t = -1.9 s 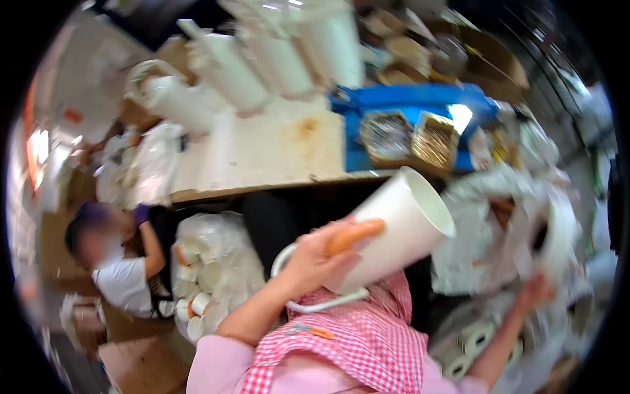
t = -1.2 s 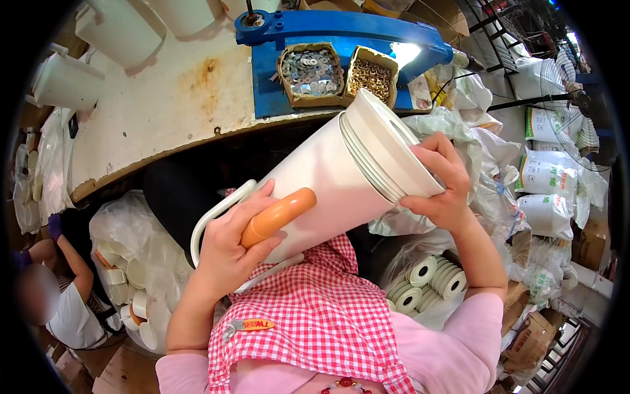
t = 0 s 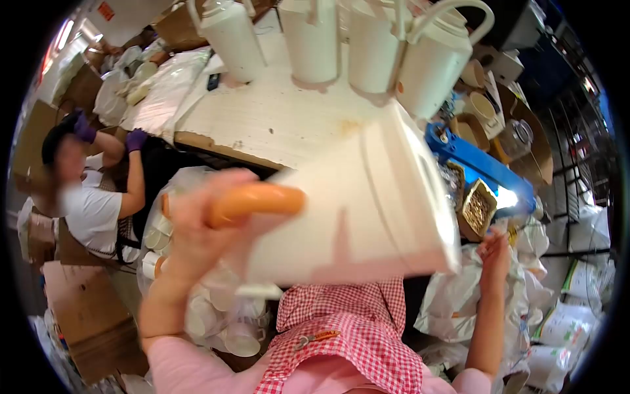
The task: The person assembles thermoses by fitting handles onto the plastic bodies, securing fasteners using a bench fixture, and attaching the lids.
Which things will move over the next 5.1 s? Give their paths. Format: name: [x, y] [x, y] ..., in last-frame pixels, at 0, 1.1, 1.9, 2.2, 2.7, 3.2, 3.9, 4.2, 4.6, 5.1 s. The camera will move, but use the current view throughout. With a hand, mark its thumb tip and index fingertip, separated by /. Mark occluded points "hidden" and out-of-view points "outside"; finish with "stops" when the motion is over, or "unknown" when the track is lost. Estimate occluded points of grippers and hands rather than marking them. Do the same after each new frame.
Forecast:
white thermos body with orange handle: [330, 217] [162, 132] stops
white round screw-on cap: [421, 187] [247, 100] hidden hidden hidden hidden hidden hidden hidden hidden
white thermos body with carry loop: [312, 41] [314, 38] [342, 253] [344, 248] [352, 249] [356, 248] [343, 257] [344, 257] [345, 260] [318, 239]
left hand: [250, 215]/[246, 179] outside [333, 228]/[333, 201] [331, 198]/[339, 181] [336, 194]/[339, 179] [335, 192]/[339, 177] [329, 209]/[333, 191] [333, 207]/[330, 191] [320, 207]/[323, 194] [246, 179]/[252, 174]
right hand: [505, 235]/[490, 228] [422, 255]/[418, 253] [467, 251]/[466, 248] [475, 201]/[477, 197] [477, 136]/[473, 134] [454, 116]/[452, 115] [459, 171]/[462, 168] [443, 182]/[444, 181] [461, 165]/[462, 160] [453, 127]/[455, 123]

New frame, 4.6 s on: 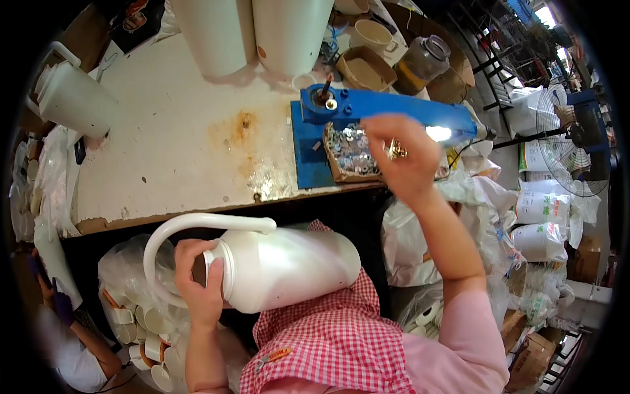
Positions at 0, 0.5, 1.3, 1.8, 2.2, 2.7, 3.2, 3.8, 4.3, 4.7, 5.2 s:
white thermos body with carry loop: [285, 268] [246, 263] [311, 100] [362, 104] [368, 104] [381, 111] [378, 108] [375, 103] [386, 104] [391, 109] [360, 121]
orange curved handle: hidden hidden hidden hidden hidden hidden hidden hidden [481, 245] [478, 230] [422, 90]
left hand: [219, 263]/[213, 248] [137, 281]/[139, 270] [153, 92]/[167, 87] [240, 78]/[251, 81] [248, 77]/[262, 79] [254, 72]/[240, 54] [337, 69]/[331, 54] [337, 67]/[324, 52] [344, 68]/[332, 51] [336, 79]/[337, 54] [343, 103]/[322, 58]
right hand: [368, 132]/[368, 127] [338, 86]/[340, 81] [425, 95]/[412, 79] [461, 110]/[449, 96] [465, 111]/[454, 98] [458, 109]/[444, 100] [435, 226]/[431, 227] [427, 229]/[428, 228] [471, 243]/[473, 242] [474, 229]/[470, 224] [377, 60]/[375, 80]

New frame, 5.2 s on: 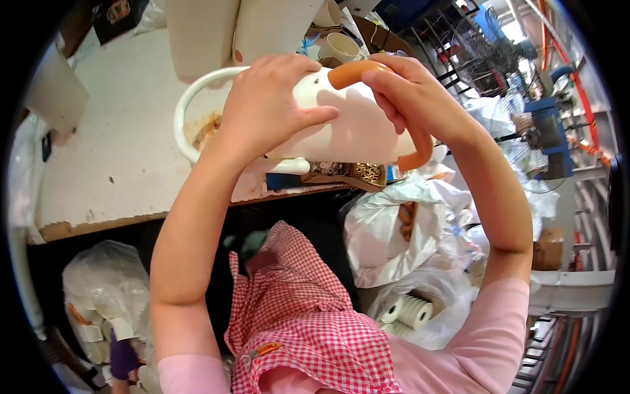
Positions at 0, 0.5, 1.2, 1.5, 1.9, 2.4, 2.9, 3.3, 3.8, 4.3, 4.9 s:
white thermos body with carry loop: [340, 123] [321, 139] [330, 119] [323, 111] [320, 113] [368, 131] [378, 130] [248, 141] [205, 169] [192, 170] [188, 168]
orange curved handle: [399, 98] [373, 99] [353, 70] [349, 72] [345, 72] [394, 93] [390, 61] [225, 37] [147, 105] [125, 133] [119, 136]
left hand: [327, 107]/[311, 66] [317, 108]/[307, 73] [317, 110]/[308, 72] [313, 109]/[308, 70] [313, 109]/[310, 65] [370, 98]/[366, 68] [379, 62]/[351, 52] [189, 57]/[169, 55] [107, 152]/[98, 144] [97, 180]/[88, 171] [95, 181]/[87, 174]
right hand: [366, 72]/[358, 89] [337, 54]/[357, 81] [325, 81]/[347, 75] [322, 84]/[344, 81] [318, 82]/[340, 80] [447, 117]/[440, 113] [429, 122]/[429, 116] [384, 158]/[384, 154] [373, 154]/[372, 153] [325, 80]/[320, 74] [315, 84]/[315, 80]

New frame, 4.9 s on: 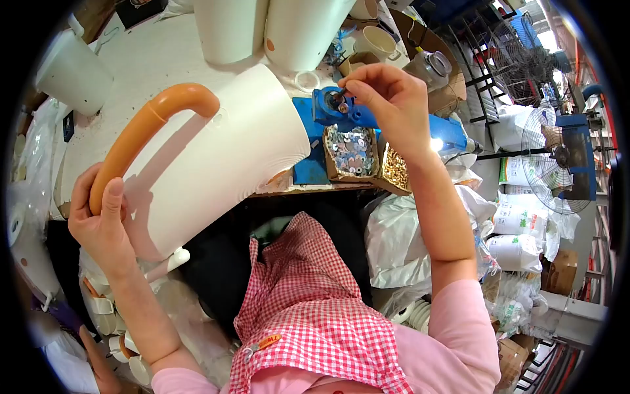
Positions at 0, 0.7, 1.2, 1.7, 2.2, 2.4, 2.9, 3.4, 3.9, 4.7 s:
white thermos body with carry loop: [212, 163] [213, 165] [215, 164] [215, 160] [289, 129] [327, 107] [327, 99] [324, 115] [339, 123] [348, 121]
orange curved handle: [141, 128] [133, 127] [145, 132] [142, 134] [218, 72] [283, 43] [287, 49] [341, 48] [351, 54] [351, 67]
left hand: [115, 174]/[107, 165] [105, 189]/[98, 175] [118, 187]/[105, 176] [115, 185]/[104, 175] [162, 103]/[140, 89] [247, 68]/[217, 50] [252, 68]/[228, 48] [341, 57]/[320, 41] [375, 68]/[345, 61] [365, 87]/[339, 68]
right hand: [349, 84]/[349, 80] [355, 138]/[355, 135] [370, 86]/[373, 81] [360, 92]/[363, 86] [377, 119]/[360, 108] [399, 110]/[384, 94] [395, 113]/[381, 100] [387, 110]/[369, 101] [387, 108]/[367, 95] [386, 108]/[367, 107]

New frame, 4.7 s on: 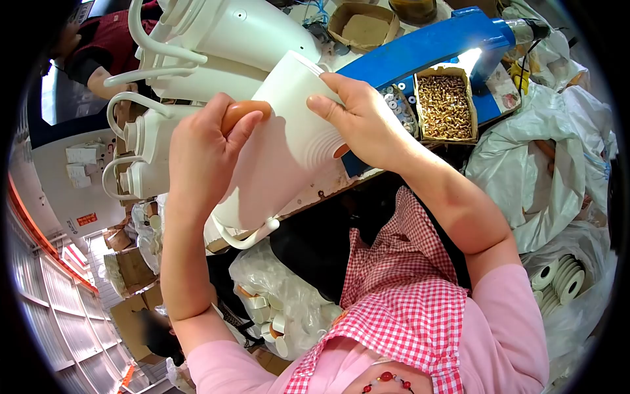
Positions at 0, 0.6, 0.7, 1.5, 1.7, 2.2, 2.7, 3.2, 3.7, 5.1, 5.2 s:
white thermos body with carry loop: [276, 148] [251, 142] [265, 128] [348, 203] [405, 218] [383, 213] [394, 218] [397, 230] [387, 230] [179, 224] [179, 222]
orange curved handle: [234, 116] [202, 123] [206, 109] [286, 243] [359, 243] [331, 260] [334, 266] [365, 280] [376, 280] [184, 232] [182, 235]
white round screw-on cap: hidden hidden hidden hidden hidden [478, 221] [478, 197] [394, 244] [361, 234] [211, 237] [212, 229]
left hand: [260, 114]/[234, 121] [243, 115]/[244, 112] [253, 111]/[249, 108] [370, 297]/[367, 272] [381, 298]/[380, 267] [318, 304]/[310, 281] [322, 308]/[311, 288] [342, 319]/[325, 299] [360, 321]/[337, 297] [198, 246]/[196, 244] [202, 240]/[201, 239]
right hand: [309, 98]/[312, 100] [314, 113]/[325, 107] [343, 119]/[353, 104] [510, 268]/[515, 271] [516, 280]/[523, 280] [502, 221]/[505, 209] [479, 217]/[489, 194] [417, 296]/[402, 252] [368, 269]/[374, 231] [423, 196]/[405, 177] [439, 189]/[423, 174]

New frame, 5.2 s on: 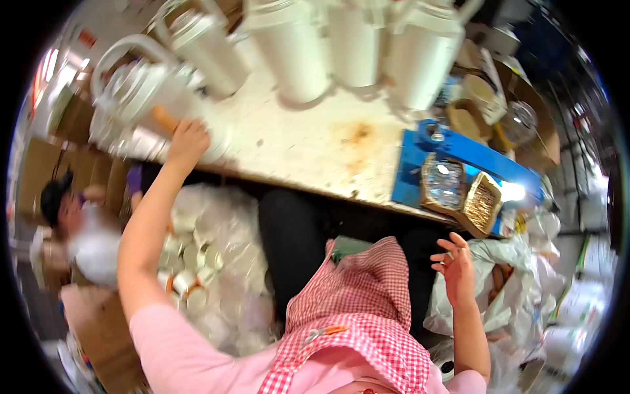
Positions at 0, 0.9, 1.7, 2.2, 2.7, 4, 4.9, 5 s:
white thermos body with carry loop: [172, 108] hidden hidden hidden [129, 182] stops
orange curved handle: [167, 121] hidden hidden hidden hidden [93, 207] hidden hidden
white thermos body with carry loop: [425, 61] [371, 89] [348, 263] [349, 265] [353, 265] [361, 252] [321, 251] [322, 245]
right hand: [465, 247]/[451, 234] [518, 240]/[511, 193] [482, 199]/[484, 196] [485, 201]/[487, 196] [440, 117]/[439, 113] [451, 170]/[450, 164] [447, 121]/[450, 121] [446, 122]/[450, 125]

